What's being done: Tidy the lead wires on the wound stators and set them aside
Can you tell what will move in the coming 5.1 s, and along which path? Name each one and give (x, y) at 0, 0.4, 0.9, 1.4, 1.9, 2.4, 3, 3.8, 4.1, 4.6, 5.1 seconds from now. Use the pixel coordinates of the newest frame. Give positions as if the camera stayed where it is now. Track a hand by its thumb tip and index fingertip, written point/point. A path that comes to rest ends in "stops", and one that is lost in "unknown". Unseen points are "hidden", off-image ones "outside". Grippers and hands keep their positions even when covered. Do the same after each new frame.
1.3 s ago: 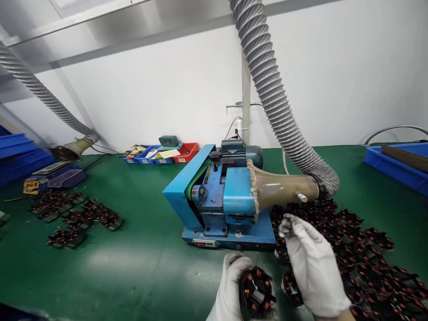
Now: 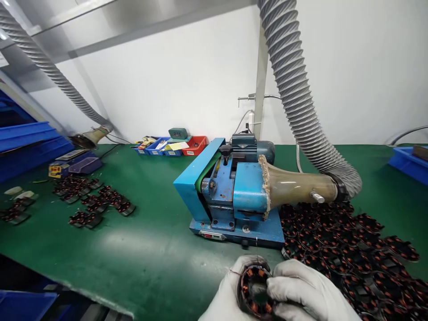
black stator with copper windings: (257, 291) (257, 290) (258, 291) (267, 300) (250, 242) (248, 242) (249, 231) (158, 242) (137, 205) stops
black stator with copper windings: (306, 286) (306, 286) (306, 286) (306, 286) (306, 286) (306, 286) (306, 286) (306, 286) (306, 286) (251, 287) (259, 272)
left hand: (274, 291)/(261, 268) (272, 290)/(259, 264) (254, 262)/(262, 262) (277, 317)/(277, 271) (255, 248)/(246, 226) (253, 243)/(246, 227) (256, 230)/(248, 216) (169, 245)/(151, 234) outside/(292, 278) (243, 309)/(245, 268) (265, 294)/(252, 250)

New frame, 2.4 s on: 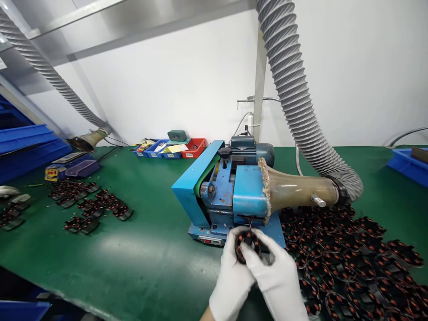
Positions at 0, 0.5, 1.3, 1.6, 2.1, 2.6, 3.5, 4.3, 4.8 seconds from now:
black stator with copper windings: (249, 247) (249, 235) (156, 247) (135, 208) stops
black stator with copper windings: (310, 297) (310, 297) (310, 297) (310, 297) (252, 296) (261, 281) (254, 250) (251, 276) (249, 295)
left hand: (254, 250)/(247, 232) (257, 235)/(249, 221) (168, 251)/(149, 240) outside/(295, 285) (244, 319)/(246, 275) (267, 304)/(253, 257) (254, 246)/(246, 231) unknown
right hand: (244, 245)/(247, 233) (245, 227)/(246, 218) (316, 264)/(304, 257) (329, 265)/(317, 254) (267, 279)/(261, 266) (291, 239)/(283, 244) (244, 241)/(249, 233) unknown

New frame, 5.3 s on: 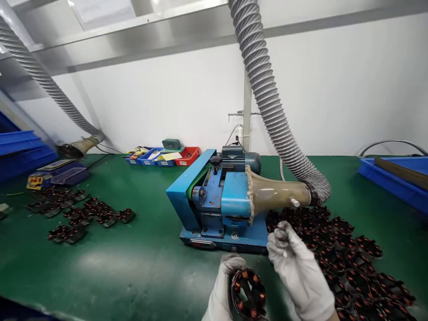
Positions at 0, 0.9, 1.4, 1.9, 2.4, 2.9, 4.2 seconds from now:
black stator with copper windings: (248, 293) (238, 236) (236, 263) (228, 278) (241, 272) (250, 273) (232, 229)
left hand: (259, 309)/(240, 262) (238, 242)/(234, 229) (241, 264)/(235, 244) (247, 289)/(238, 259) (234, 285)/(244, 258) (256, 315)/(247, 258) (241, 237)/(235, 225)
right hand: (280, 235)/(277, 232) (230, 237)/(232, 227) (237, 264)/(235, 248) (272, 263)/(270, 283) (254, 284)/(251, 262) (267, 255)/(255, 246) (234, 229)/(234, 223)

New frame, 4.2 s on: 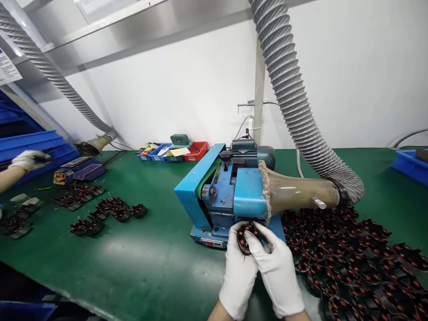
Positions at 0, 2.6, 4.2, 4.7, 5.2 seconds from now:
black stator with copper windings: (250, 238) (108, 229) stops
black stator with copper windings: hidden (255, 278) (262, 302) (259, 271) (257, 246)
left hand: (255, 239)/(248, 225) (272, 299)/(252, 256) outside/(255, 272) unknown
right hand: (247, 231)/(247, 223) (264, 298)/(258, 257) (305, 255)/(309, 287) (301, 243)/(295, 241) (245, 246)/(248, 230)

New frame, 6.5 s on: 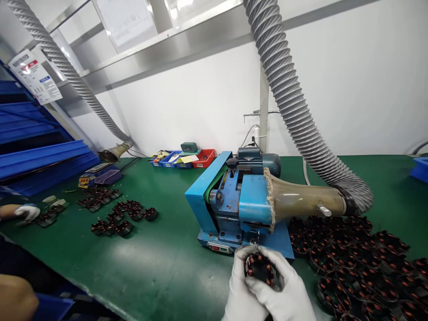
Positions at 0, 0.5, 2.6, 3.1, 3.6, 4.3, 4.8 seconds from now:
black stator with copper windings: (261, 271) (253, 296) outside (272, 320) (271, 319) (256, 246) (258, 248)
left hand: (263, 274)/(251, 248) (271, 309)/(253, 273) outside/(281, 314) unknown
right hand: (250, 275)/(253, 250) (283, 296)/(280, 298) outside/(280, 320) (330, 271)/(321, 287) (330, 256)/(323, 248) (248, 237)/(252, 229) (248, 245)/(254, 235)

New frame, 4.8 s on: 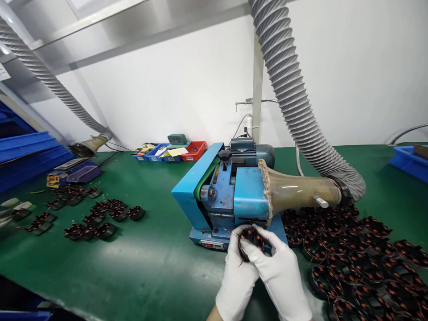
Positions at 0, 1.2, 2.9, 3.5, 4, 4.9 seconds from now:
black stator with copper windings: (253, 244) hidden (115, 226) stops
black stator with copper windings: hidden outside (262, 286) (274, 310) (253, 256) (258, 244)
left hand: (257, 257)/(249, 234) (239, 303)/(237, 278) (269, 295)/(258, 259) (261, 281)/(262, 269) unknown
right hand: (244, 244)/(249, 231) outside unknown

